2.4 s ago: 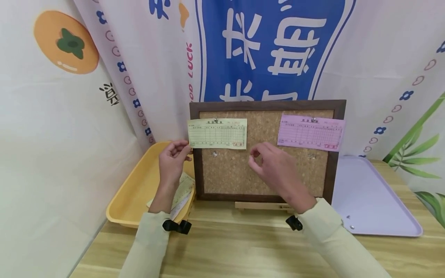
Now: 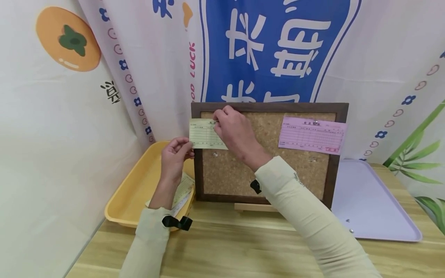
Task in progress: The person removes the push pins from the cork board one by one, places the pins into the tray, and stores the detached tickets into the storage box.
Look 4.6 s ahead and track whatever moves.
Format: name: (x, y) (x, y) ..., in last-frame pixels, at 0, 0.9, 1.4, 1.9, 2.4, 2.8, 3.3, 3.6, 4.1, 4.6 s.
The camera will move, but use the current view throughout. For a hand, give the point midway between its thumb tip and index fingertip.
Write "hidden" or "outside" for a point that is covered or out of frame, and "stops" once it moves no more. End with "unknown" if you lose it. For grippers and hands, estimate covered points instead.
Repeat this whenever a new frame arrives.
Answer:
right hand: (209, 122) (209, 121) (210, 121) (209, 121) (209, 121) (209, 121) (210, 121) (210, 121) (211, 123) (217, 130)

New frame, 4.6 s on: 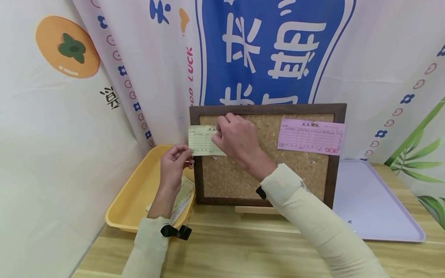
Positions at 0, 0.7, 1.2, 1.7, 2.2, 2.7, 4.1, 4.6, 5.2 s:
pale yellow paper ticket: (213, 141) (208, 152) (194, 163) (183, 170) (177, 182) (171, 191) (172, 206) stops
left hand: (185, 150) (175, 161) (161, 172) (151, 177) (146, 183) (144, 187) (181, 181) (213, 176) (243, 171)
right hand: (216, 133) (237, 160) (264, 174) (304, 184) (335, 194) (349, 202) (354, 201) (343, 188) (332, 177)

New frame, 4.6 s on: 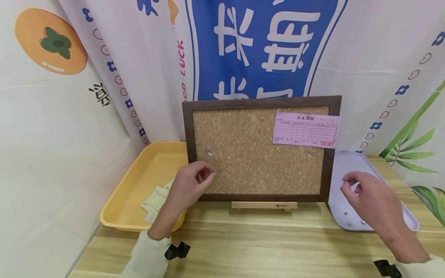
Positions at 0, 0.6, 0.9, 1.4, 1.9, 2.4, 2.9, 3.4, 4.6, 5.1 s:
left hand: (207, 173) (238, 167) (256, 162) (269, 146) (274, 145) (274, 138) (273, 145) (272, 131) (273, 126) (275, 127)
right hand: (338, 182) (327, 171) (325, 166) (315, 150) (310, 131) (308, 122) (307, 118) (304, 118) stops

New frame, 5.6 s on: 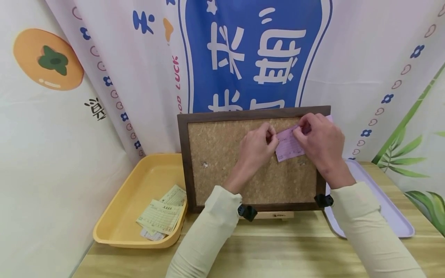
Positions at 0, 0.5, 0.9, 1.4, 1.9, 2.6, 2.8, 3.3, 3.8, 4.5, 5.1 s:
pink paper ticket: (301, 141) (300, 142) (301, 142) (301, 143) (302, 143) (299, 151) (296, 157) (269, 168) (234, 178) (186, 185) (167, 194)
left hand: (268, 137) (267, 139) (267, 139) (267, 139) (267, 139) (262, 147) (258, 153) (232, 165) (196, 174) (147, 188) (132, 194)
right hand: (295, 127) (294, 126) (293, 127) (292, 129) (292, 131) (296, 150) (299, 159) (318, 177) (334, 191) (342, 199) (343, 201)

